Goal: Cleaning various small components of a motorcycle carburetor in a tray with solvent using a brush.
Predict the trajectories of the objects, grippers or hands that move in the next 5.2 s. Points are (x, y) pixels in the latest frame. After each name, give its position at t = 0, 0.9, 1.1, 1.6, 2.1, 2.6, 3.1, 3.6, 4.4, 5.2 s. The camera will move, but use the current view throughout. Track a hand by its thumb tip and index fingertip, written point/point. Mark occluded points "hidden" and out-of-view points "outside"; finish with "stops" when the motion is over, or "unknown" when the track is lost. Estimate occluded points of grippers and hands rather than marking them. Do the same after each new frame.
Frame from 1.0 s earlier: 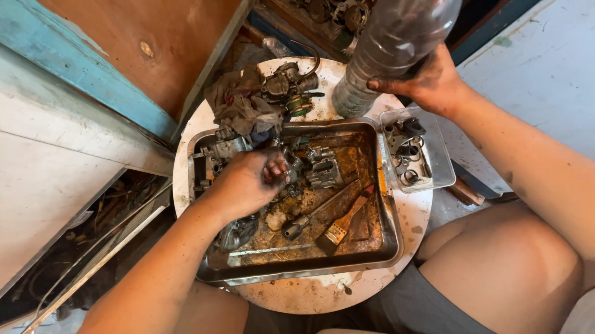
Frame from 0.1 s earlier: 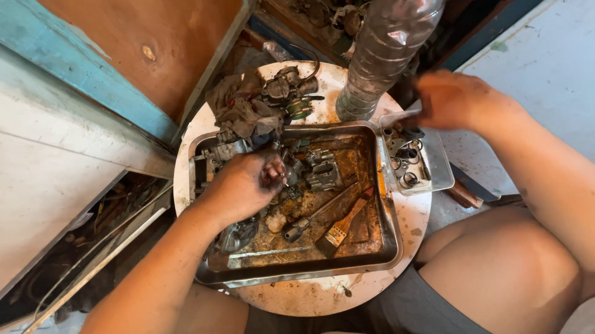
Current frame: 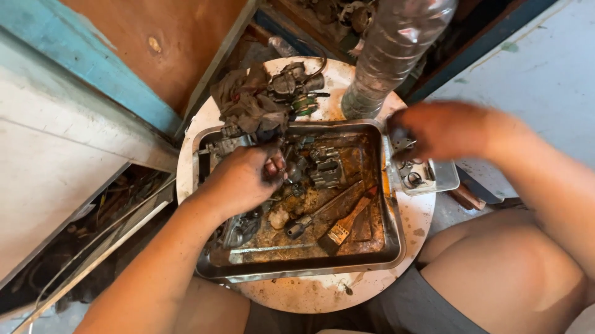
small metal carburetor jet: hidden (268, 166) (265, 147) (277, 146) (277, 137) (283, 135) (285, 137) (289, 148) (319, 165) (316, 162)
left hand: (281, 183)/(277, 181) (261, 173)/(265, 165) (255, 152)/(258, 144) (273, 161)/(269, 145) (275, 149)/(271, 132) (277, 145)/(276, 135) (277, 152)/(276, 137) (280, 167)/(283, 156) (316, 170)/(316, 164) (312, 182)/(315, 171)
right hand: (393, 164)/(388, 139) (289, 206)/(290, 208) (307, 204)/(293, 188) (328, 133)/(327, 142) (305, 137)/(305, 148) (305, 134)/(309, 146) (304, 139)/(304, 150) (304, 141)/(309, 151) (332, 162)/(326, 157) (332, 157)/(315, 143)

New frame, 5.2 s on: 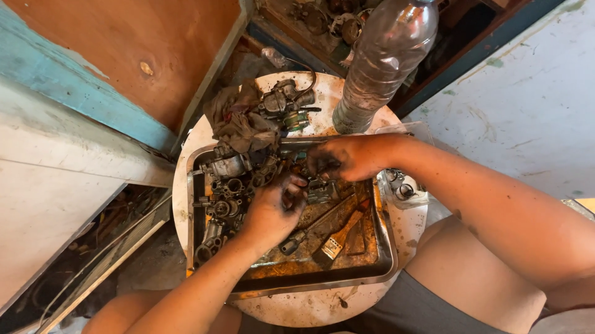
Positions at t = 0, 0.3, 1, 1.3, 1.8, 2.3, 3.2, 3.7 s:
left hand: (303, 200)/(305, 189) (306, 198)/(308, 188) (302, 189)/(301, 182) (304, 187)/(303, 180) (304, 186)/(302, 181) (305, 194)/(303, 180) stops
right hand: (320, 178)/(304, 163) (321, 175)/(302, 160) (318, 180)/(304, 164) (311, 177)/(297, 161) (324, 179)/(309, 165) (332, 193)/(318, 174) (321, 191)/(310, 170) (325, 181)/(306, 162)

